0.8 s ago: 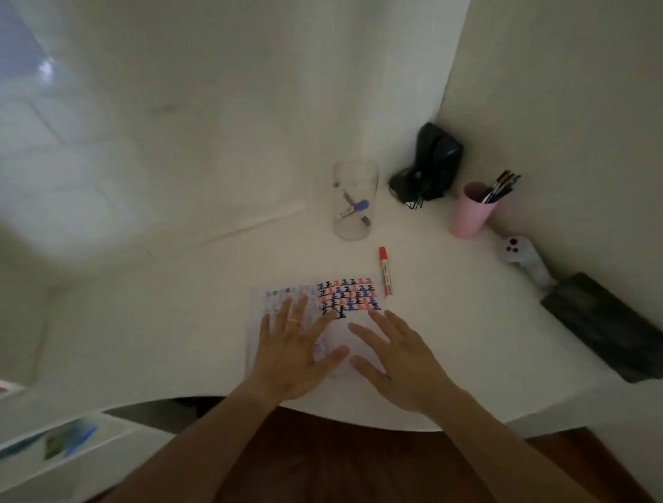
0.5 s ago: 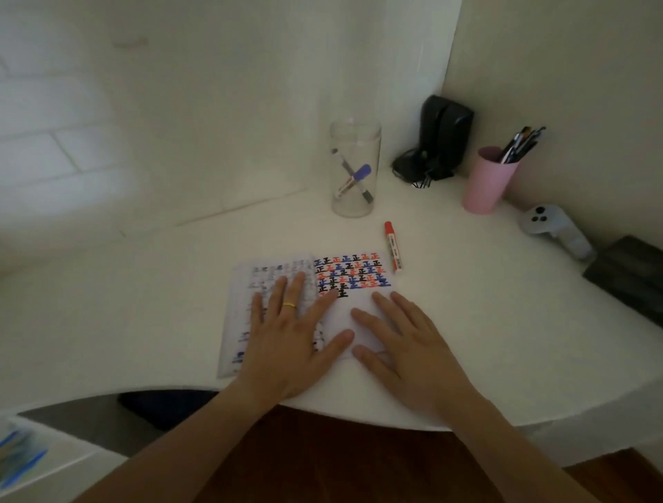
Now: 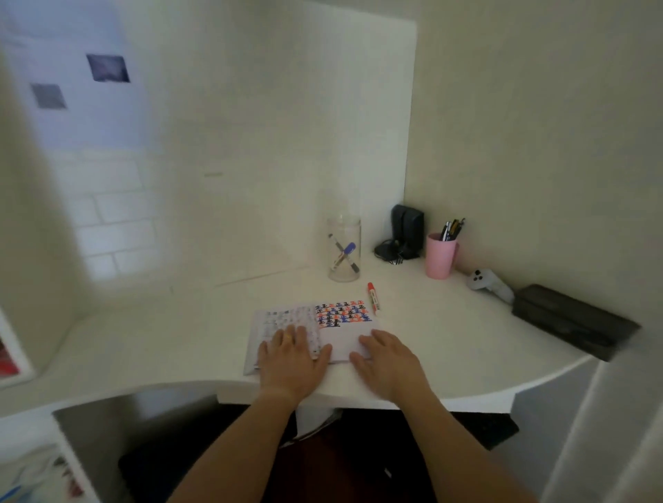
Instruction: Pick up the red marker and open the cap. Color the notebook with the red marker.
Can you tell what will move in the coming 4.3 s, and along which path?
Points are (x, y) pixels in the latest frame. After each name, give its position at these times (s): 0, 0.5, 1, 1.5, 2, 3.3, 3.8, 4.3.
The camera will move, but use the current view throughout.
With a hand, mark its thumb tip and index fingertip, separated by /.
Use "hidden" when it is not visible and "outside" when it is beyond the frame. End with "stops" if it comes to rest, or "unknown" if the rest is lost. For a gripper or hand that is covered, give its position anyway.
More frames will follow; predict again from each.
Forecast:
red marker with white barrel: (374, 300) (373, 296) (378, 292) (359, 284) (366, 286) (387, 312) stops
red marker cap: (371, 287) (370, 287) (364, 284) (333, 298) (341, 302) (330, 320) stops
left hand: (326, 345)/(302, 327) (325, 324)/(310, 307) (333, 305)/(324, 297) (331, 289)/(328, 287) (336, 288)/(329, 300) (324, 309)/(326, 309) stops
right hand: (355, 351)/(362, 334) (358, 302)/(366, 298) (368, 289)/(363, 282) (357, 275)/(353, 272) (345, 278)/(338, 286) (352, 313)/(351, 313) stops

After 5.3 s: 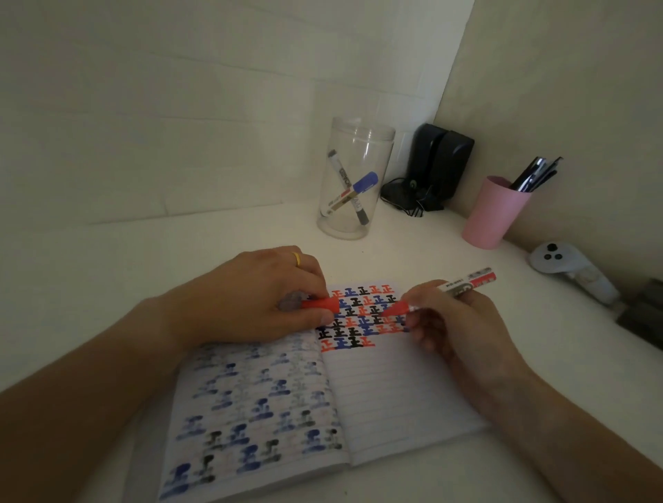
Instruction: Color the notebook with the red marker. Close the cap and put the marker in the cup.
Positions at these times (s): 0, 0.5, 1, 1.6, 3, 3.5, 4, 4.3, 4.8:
red marker with white barrel: (441, 291) (393, 249) (387, 259) (375, 272) (360, 250) (387, 121) (349, 202) stops
red marker cap: (321, 305) (309, 253) (311, 258) (319, 276) (377, 206) (415, 94) (371, 175) stops
left hand: (338, 313)/(333, 303) (327, 257)/(322, 246) (332, 261)/(327, 253) (337, 260)/(318, 291) (291, 238)/(295, 234) (286, 233)/(289, 231) (282, 234)/(286, 229) (310, 261)/(298, 259) (300, 429)/(280, 390)
right hand: (406, 302)/(404, 309) (390, 239)/(375, 233) (378, 252)/(371, 251) (373, 272)/(363, 266) (364, 250)/(377, 192) (402, 111)/(430, 75) (385, 127)/(385, 115) (404, 224)/(404, 213) (447, 432)/(444, 389)

